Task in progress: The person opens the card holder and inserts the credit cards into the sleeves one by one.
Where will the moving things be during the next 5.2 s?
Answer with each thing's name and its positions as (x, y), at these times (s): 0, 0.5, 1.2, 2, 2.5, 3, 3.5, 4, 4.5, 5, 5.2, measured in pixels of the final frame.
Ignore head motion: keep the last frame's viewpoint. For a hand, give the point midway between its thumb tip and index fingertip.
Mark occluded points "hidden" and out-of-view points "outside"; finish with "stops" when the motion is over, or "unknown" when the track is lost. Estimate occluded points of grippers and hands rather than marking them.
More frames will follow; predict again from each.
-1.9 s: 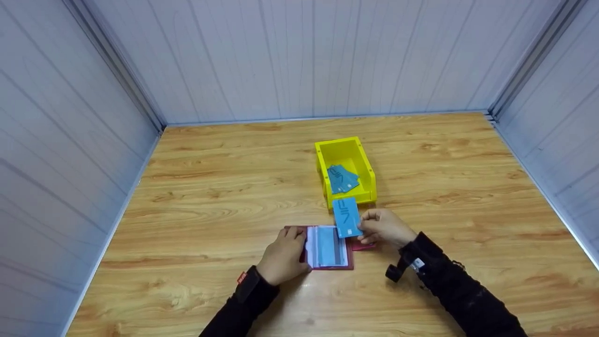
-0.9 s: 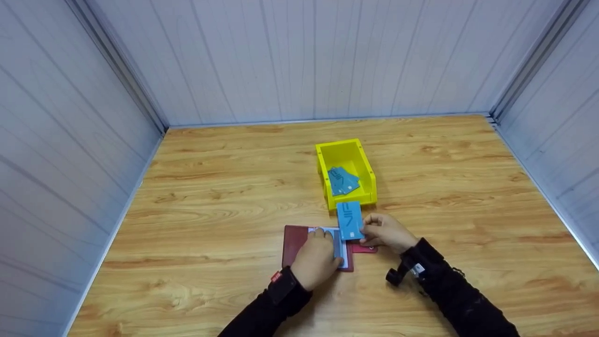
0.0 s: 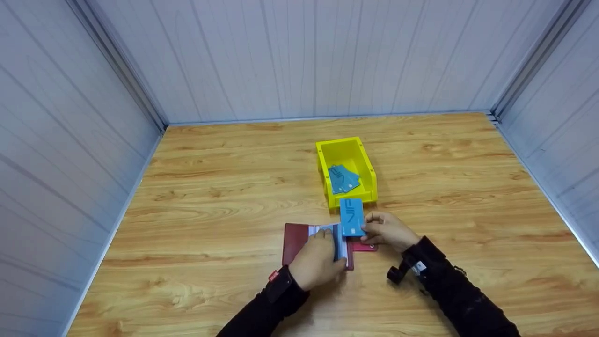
blue VIP card: (352, 217) (350, 219) (343, 219) (328, 235) (327, 243) (322, 243) (317, 244) (313, 244) (309, 244) stops
left hand: (335, 242) (316, 229) (290, 224) (291, 232) stops
right hand: (360, 225) (358, 226) (352, 226) (336, 237) (335, 244) (329, 244) (325, 244) (321, 245) stops

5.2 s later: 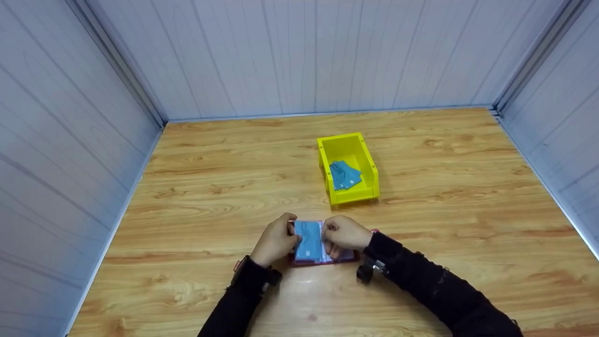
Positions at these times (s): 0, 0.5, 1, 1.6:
left hand: (295, 226) (298, 231) (313, 245) (312, 241)
right hand: (320, 238) (327, 233) (341, 201) (345, 165)

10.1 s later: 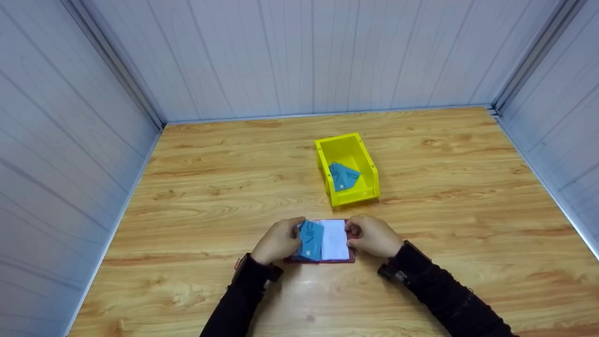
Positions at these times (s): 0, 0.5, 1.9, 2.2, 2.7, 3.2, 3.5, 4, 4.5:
blue VIP card: (311, 240) (310, 240) (311, 242) (313, 239) (322, 238) (327, 238) (330, 238) (334, 239) (334, 240)
left hand: (298, 227) (297, 227) (299, 229) (300, 226) (308, 227) (315, 228) (317, 228) (323, 235) (322, 236)

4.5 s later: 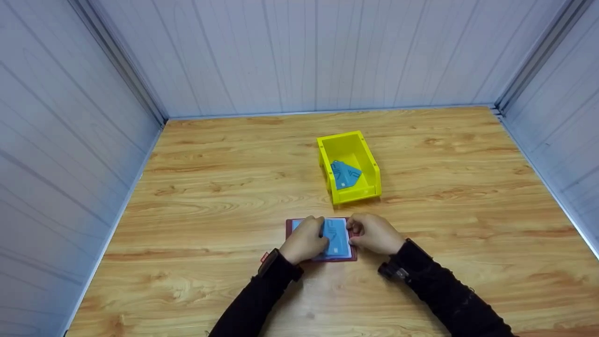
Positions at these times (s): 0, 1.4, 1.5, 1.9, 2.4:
right hand: (346, 234) (346, 232) (345, 228) (347, 187) (340, 164)

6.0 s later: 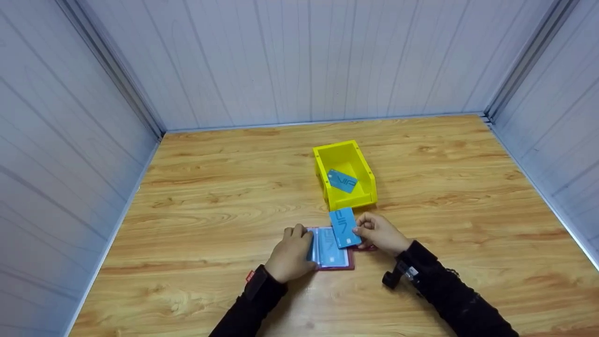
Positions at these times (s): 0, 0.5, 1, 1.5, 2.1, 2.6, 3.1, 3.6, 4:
blue VIP card: (330, 247) (330, 247) hidden hidden (333, 244) (328, 242) (308, 244) (303, 246) (303, 246)
blue VIP card: (345, 227) (346, 226) (346, 227) (347, 226) (348, 225) (349, 224) (345, 227) (336, 237) (330, 243)
left hand: (311, 248) (323, 246) (333, 244) (339, 248) (335, 257) (330, 241) (305, 228) (292, 231) (292, 232)
right hand: (352, 228) (352, 226) (353, 227) (353, 226) (353, 225) (354, 224) (351, 228) (343, 236) (335, 240)

